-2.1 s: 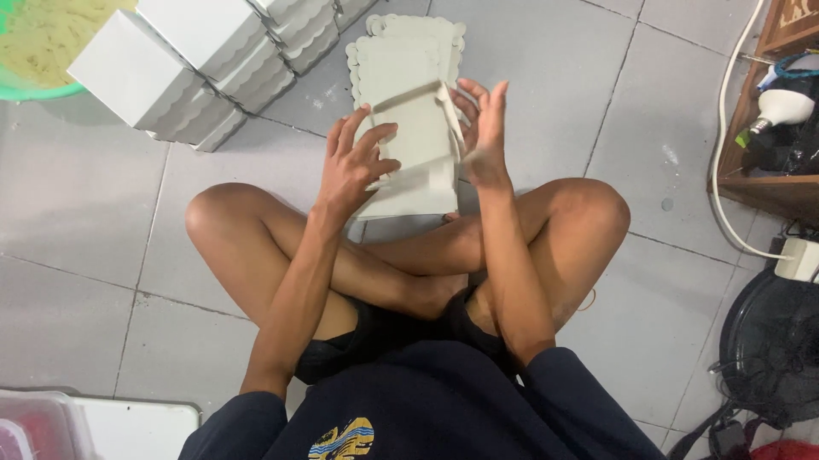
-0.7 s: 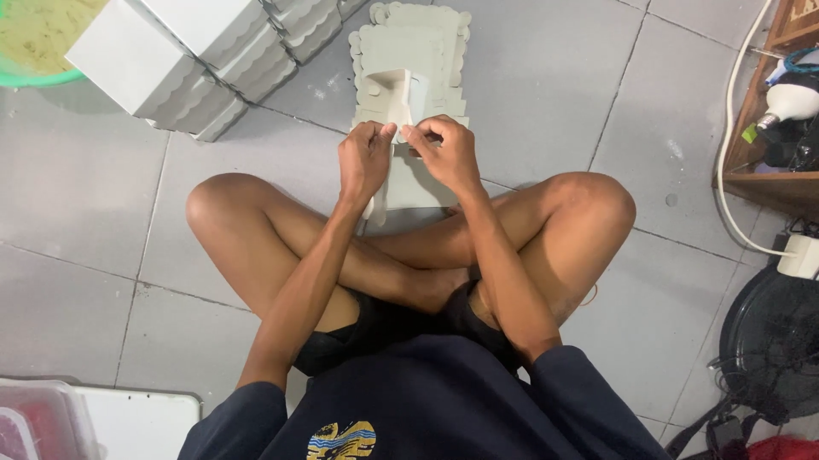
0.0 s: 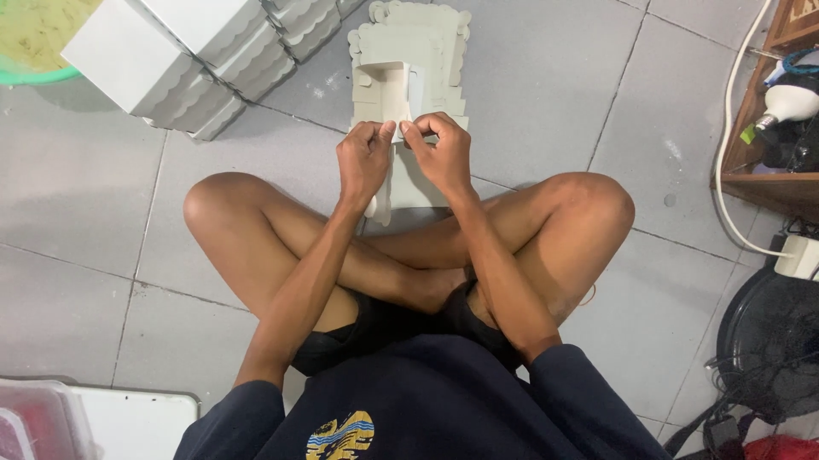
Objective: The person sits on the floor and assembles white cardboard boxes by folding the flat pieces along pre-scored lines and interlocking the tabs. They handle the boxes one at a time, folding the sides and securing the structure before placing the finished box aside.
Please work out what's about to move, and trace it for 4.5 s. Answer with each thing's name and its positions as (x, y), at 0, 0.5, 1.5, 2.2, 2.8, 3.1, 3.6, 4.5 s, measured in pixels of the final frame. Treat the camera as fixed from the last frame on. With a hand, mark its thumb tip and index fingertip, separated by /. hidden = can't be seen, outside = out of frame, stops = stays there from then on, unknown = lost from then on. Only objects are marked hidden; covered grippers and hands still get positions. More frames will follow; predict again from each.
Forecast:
white cardboard box: (388, 118) (377, 114) (375, 106) (377, 125) (394, 108) (439, 124) (391, 149) (397, 151)
left hand: (390, 123)/(390, 141) (393, 129)/(396, 129) (391, 129)/(398, 114) (409, 150)/(410, 139) (398, 149)/(406, 142) (390, 147)/(396, 179) (347, 115)/(323, 87) (351, 108)/(343, 102)
right hand: (406, 123)/(412, 142) (402, 125)/(407, 135) (398, 131)/(397, 132) (424, 122)/(418, 136) (464, 109)/(463, 127) (489, 82)/(472, 64) (432, 118)/(440, 90) (441, 112)/(440, 100)

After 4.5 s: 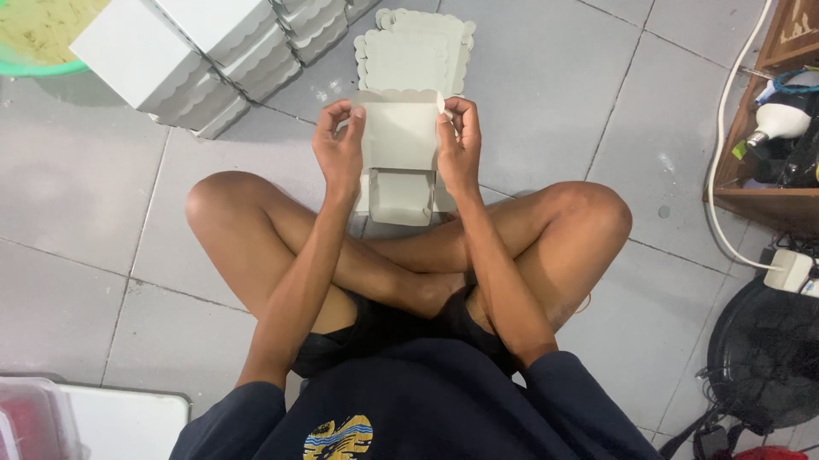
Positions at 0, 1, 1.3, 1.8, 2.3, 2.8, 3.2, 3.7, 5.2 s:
white cardboard box: (401, 153) (400, 161) (394, 164) (401, 164) (386, 145) (389, 151) (389, 152) (387, 158) (380, 144)
left hand: (356, 110)/(349, 104) (360, 117)/(364, 117) (339, 112)/(335, 98) (363, 120)/(376, 123) (426, 150)/(415, 133) (393, 127)/(392, 122) (402, 136)/(399, 128) (405, 140)/(404, 132) (418, 160)/(416, 162)
right hand: (445, 117)/(445, 105) (443, 123)/(438, 107) (441, 123)/(435, 114) (447, 121)/(435, 120) (430, 129)/(411, 123) (414, 128)/(415, 128) (411, 131)/(415, 132) (409, 137)/(415, 139) (444, 118)/(433, 118)

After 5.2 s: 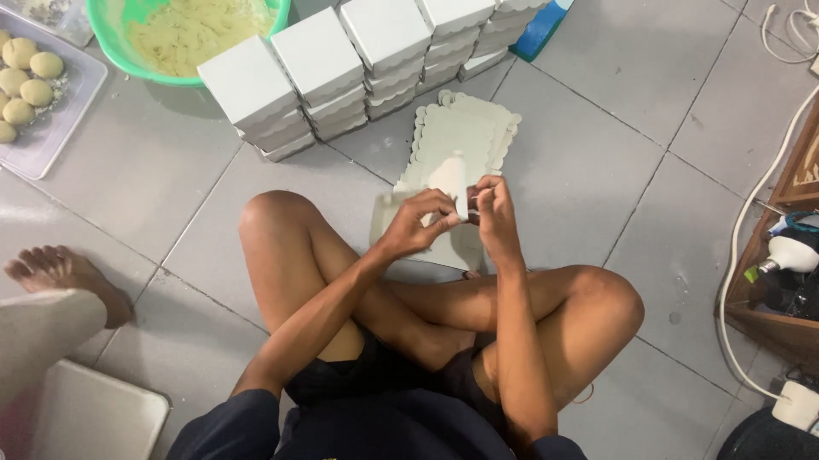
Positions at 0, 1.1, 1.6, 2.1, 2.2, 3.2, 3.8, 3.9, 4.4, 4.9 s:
white cardboard box: (429, 198) (428, 162) (414, 172) (409, 169) (407, 169) (409, 169) (409, 167) (411, 167) (396, 170) (401, 170)
left hand: (460, 219)/(458, 220) (458, 209)/(452, 212) (453, 230)/(445, 226) (438, 210)/(430, 218) (438, 208)/(429, 220) (443, 203)/(444, 206) (446, 214)/(447, 206) (447, 213)/(447, 206) (443, 222)/(441, 218) (440, 204)/(427, 191)
right hand: (491, 189)/(478, 187) (479, 198)/(483, 195) (450, 206)/(449, 213) (446, 218)/(443, 217) (449, 214)/(446, 214) (452, 211)/(449, 215) (448, 208)/(449, 214) stops

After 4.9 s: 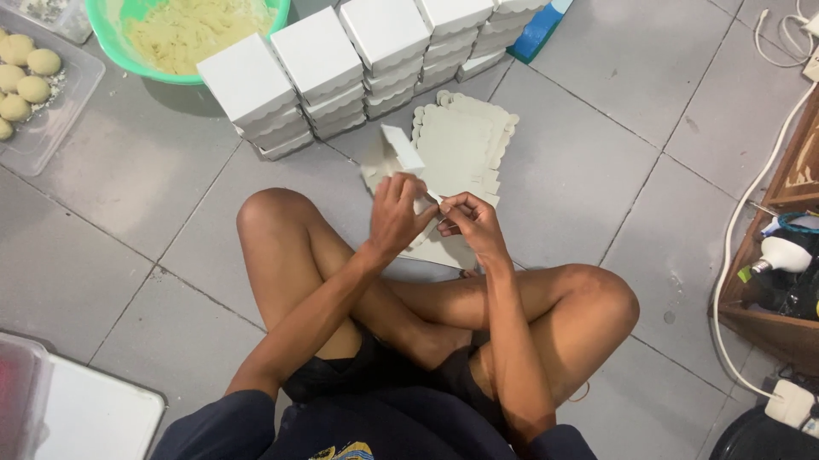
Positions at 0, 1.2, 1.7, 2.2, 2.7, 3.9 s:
white cardboard box: (398, 169) (438, 201) (430, 197) (430, 193) (426, 195) (418, 196)
left hand: (437, 202)/(424, 189) (410, 164)/(410, 173) (428, 186)/(402, 167) (418, 193)/(405, 192) (413, 197)/(401, 200) (406, 195)/(397, 218)
right hand: (443, 207)/(443, 207) (474, 193)/(458, 177) (456, 190)/(465, 189) (453, 188)/(459, 184) (447, 191)/(458, 183) (439, 196)/(445, 196)

